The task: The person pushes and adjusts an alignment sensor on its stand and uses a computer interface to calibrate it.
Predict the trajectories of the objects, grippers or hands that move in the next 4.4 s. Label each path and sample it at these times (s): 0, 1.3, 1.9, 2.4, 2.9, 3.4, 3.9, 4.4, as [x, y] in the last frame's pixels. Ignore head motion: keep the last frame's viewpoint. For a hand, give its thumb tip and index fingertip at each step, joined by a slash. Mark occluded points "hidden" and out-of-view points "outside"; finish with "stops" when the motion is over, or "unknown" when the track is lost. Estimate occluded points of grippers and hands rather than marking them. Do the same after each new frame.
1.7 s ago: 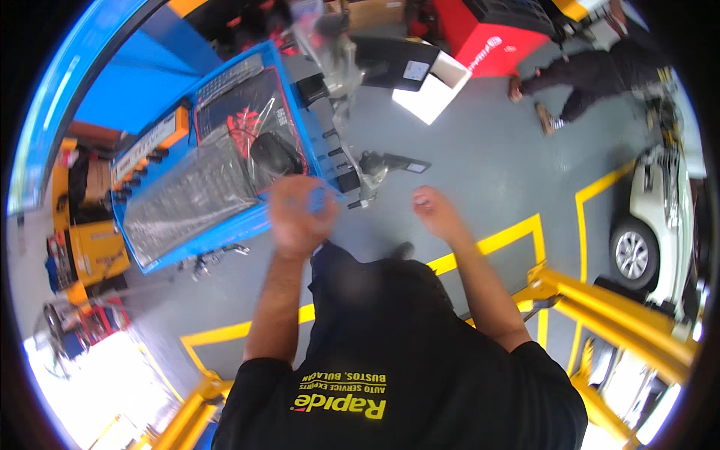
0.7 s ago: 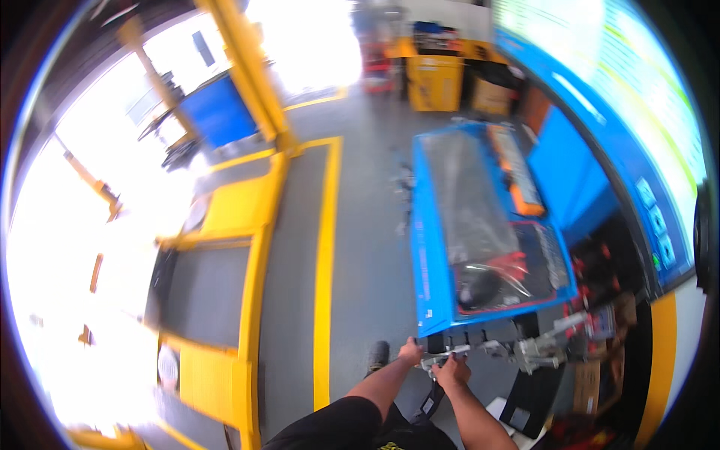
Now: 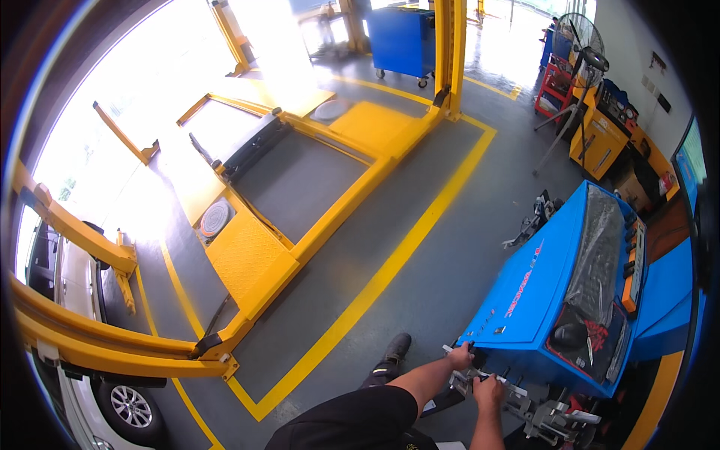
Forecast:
left hand: [473, 357]/[467, 346] [467, 351]/[461, 337] [464, 350]/[458, 335] [470, 353]/[464, 340] [460, 356]/[454, 351] [457, 345]/[444, 335] [461, 349]/[449, 335] [464, 354]/[453, 341]
right hand: [475, 382]/[487, 380] [475, 371]/[482, 363] [473, 378]/[479, 372] [478, 376]/[488, 369] [469, 383]/[468, 370] [469, 378]/[473, 368] outside [460, 409]/[477, 403]

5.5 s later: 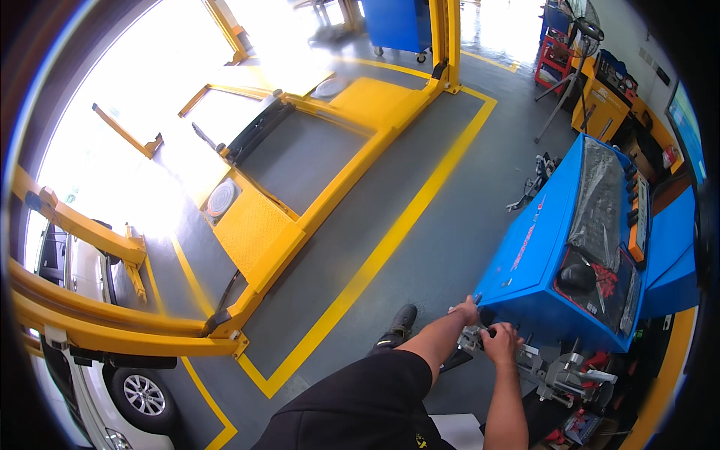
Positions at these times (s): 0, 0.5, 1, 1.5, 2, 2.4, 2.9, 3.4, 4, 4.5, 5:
silver wheel clamp with black alignment target: [474, 340] [472, 338] [474, 325] [478, 325] [472, 314] [476, 332] [474, 340] [483, 340] [478, 329] stops
small black clamp pin: hidden hidden hidden [464, 289] [459, 285] [469, 303] hidden hidden [480, 300] [475, 299] [469, 296]
left hand: [478, 312]/[468, 302] [476, 313]/[469, 302] [467, 310]/[456, 300] [463, 305]/[455, 290] [452, 303]/[455, 295] [464, 319]/[457, 306] [466, 311]/[458, 301] [467, 333]/[470, 313] [460, 323]/[468, 307] [455, 321]/[465, 306] [449, 319]/[455, 303]
right hand: [475, 334]/[485, 322] [478, 332]/[483, 327] [464, 342]/[468, 334] [469, 332]/[478, 330] [489, 321]/[499, 317] [491, 341]/[493, 344] [480, 334]/[483, 335] [499, 311]/[494, 309] [484, 326]/[487, 326] [481, 326]/[481, 324] [484, 314]/[484, 310]

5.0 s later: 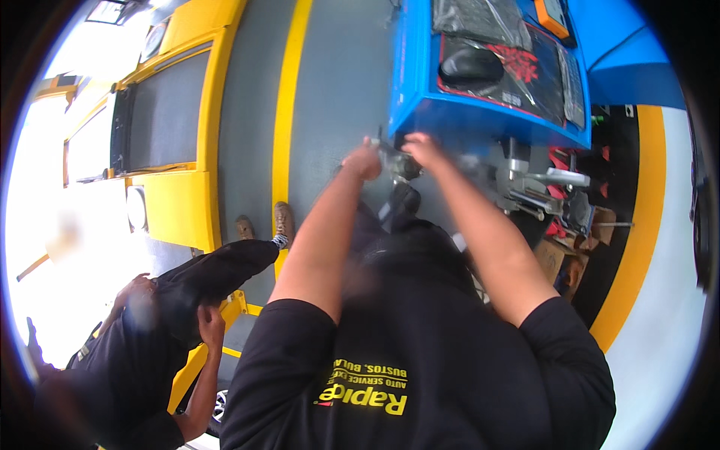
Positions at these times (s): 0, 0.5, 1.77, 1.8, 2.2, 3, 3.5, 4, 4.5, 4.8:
silver wheel clamp with black alignment target: [403, 165] [409, 173] [417, 167] [418, 167] [404, 174] [413, 168] [410, 172] stops
left hand: [370, 165]/[370, 145] [387, 169]/[393, 148] [397, 160]/[399, 143] [397, 159]/[401, 142] [389, 164]/[396, 147] [395, 160]/[396, 141] [396, 162]/[397, 143] [390, 164]/[393, 146] [392, 163]/[395, 151] [396, 161]/[397, 148]
right hand: [403, 145]/[405, 140] [408, 163]/[413, 152] [415, 150]/[419, 142] [418, 144]/[423, 136] [411, 176]/[411, 151] [416, 170]/[430, 148] [413, 163]/[428, 146] [409, 168]/[423, 149] [401, 170]/[412, 145] [414, 175]/[415, 155]

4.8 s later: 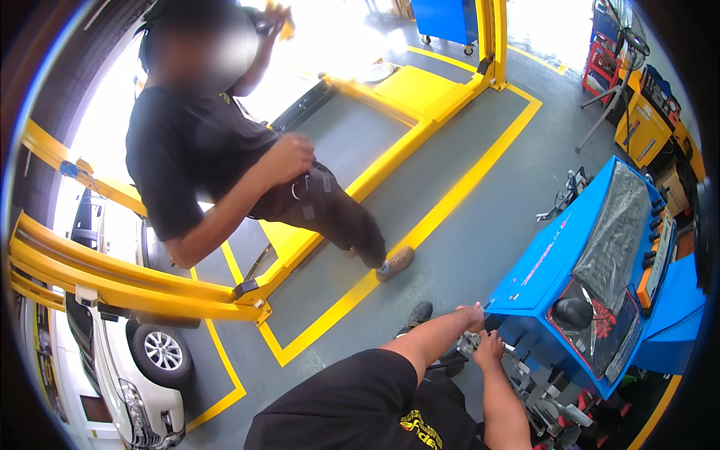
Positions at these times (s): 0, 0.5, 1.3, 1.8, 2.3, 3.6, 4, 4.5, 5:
left hand: [471, 330]/[477, 321] [467, 327]/[474, 320] [471, 326]/[483, 322] [476, 330]/[483, 327] [463, 324]/[466, 323] [470, 323]/[474, 320] [464, 325]/[466, 316] [469, 321]/[471, 309] [473, 313]/[471, 301]
right hand: [474, 348]/[486, 334] [476, 341]/[492, 331] [477, 342]/[495, 336] [478, 339]/[498, 334] [473, 338]/[481, 330] [465, 351]/[478, 344] [456, 343]/[462, 339] [459, 342]/[464, 338] outside

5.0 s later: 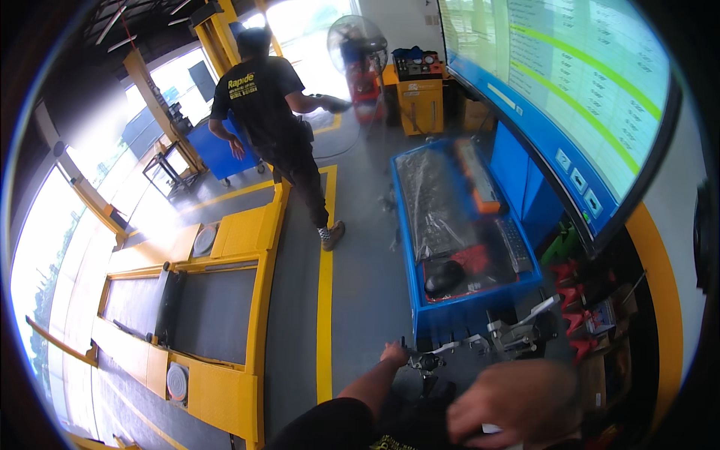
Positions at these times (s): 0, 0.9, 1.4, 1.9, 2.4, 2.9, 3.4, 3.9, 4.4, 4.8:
silver wheel clamp with black alignment target: [426, 361] [427, 364] [428, 365] [426, 365] [423, 366] [421, 365] [423, 365] [421, 363] [405, 359] [425, 358]
small black clamp pin: [403, 342] [405, 343] [405, 345] hidden hidden hidden hidden [409, 338] [406, 310] [399, 264]
left hand: [407, 352]/[398, 347] [397, 361]/[403, 358] [408, 362]/[395, 355] [411, 347]/[409, 346] [416, 347]/[411, 345] [414, 349]/[410, 347] [419, 350]/[412, 348] [415, 341]/[404, 340] [395, 340]/[390, 339] [408, 267]/[398, 260]
right hand: [477, 444]/[458, 438] [468, 391]/[462, 390] [467, 397]/[464, 393] [431, 370]/[433, 350] [429, 377]/[429, 361] [428, 377]/[430, 363] [431, 377]/[431, 365] [426, 378]/[429, 364] [418, 374]/[422, 358] [435, 380]/[430, 366]

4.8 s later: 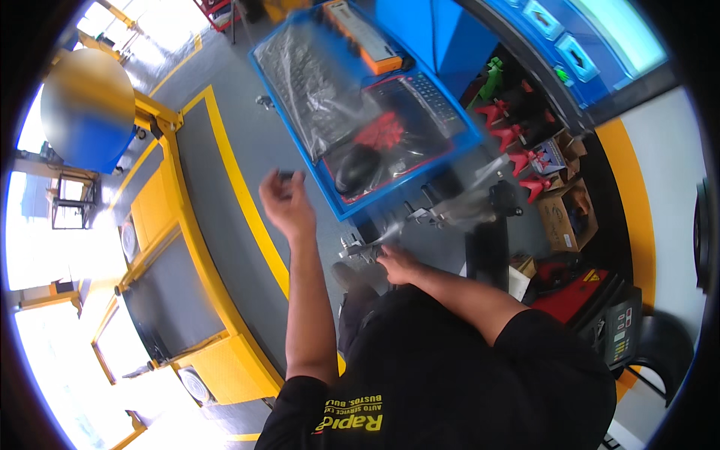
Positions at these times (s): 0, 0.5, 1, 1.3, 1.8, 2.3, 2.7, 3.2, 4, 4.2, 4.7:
small black clamp pin: [286, 175] [323, 113] [359, 61] [341, 56] hidden hidden hidden hidden hidden hidden hidden
left hand: [297, 173]/[282, 171] [388, 87]/[385, 74] [368, 68]/[361, 56] [349, 65]/[343, 54] [366, 85]/[349, 73] [388, 257]/[371, 249] [394, 247]/[377, 236] [394, 245]/[380, 235] [363, 253]/[346, 255] [364, 243]/[350, 241] [361, 237]/[351, 237]
right hand: [390, 268]/[379, 255] [403, 278]/[401, 264] [415, 282]/[415, 269] [419, 281]/[419, 269] [421, 277]/[421, 265] [397, 221]/[397, 208] [397, 210]/[395, 199] [399, 205]/[397, 198] [391, 207]/[394, 203] [393, 207]/[397, 203] [384, 207]/[388, 202]

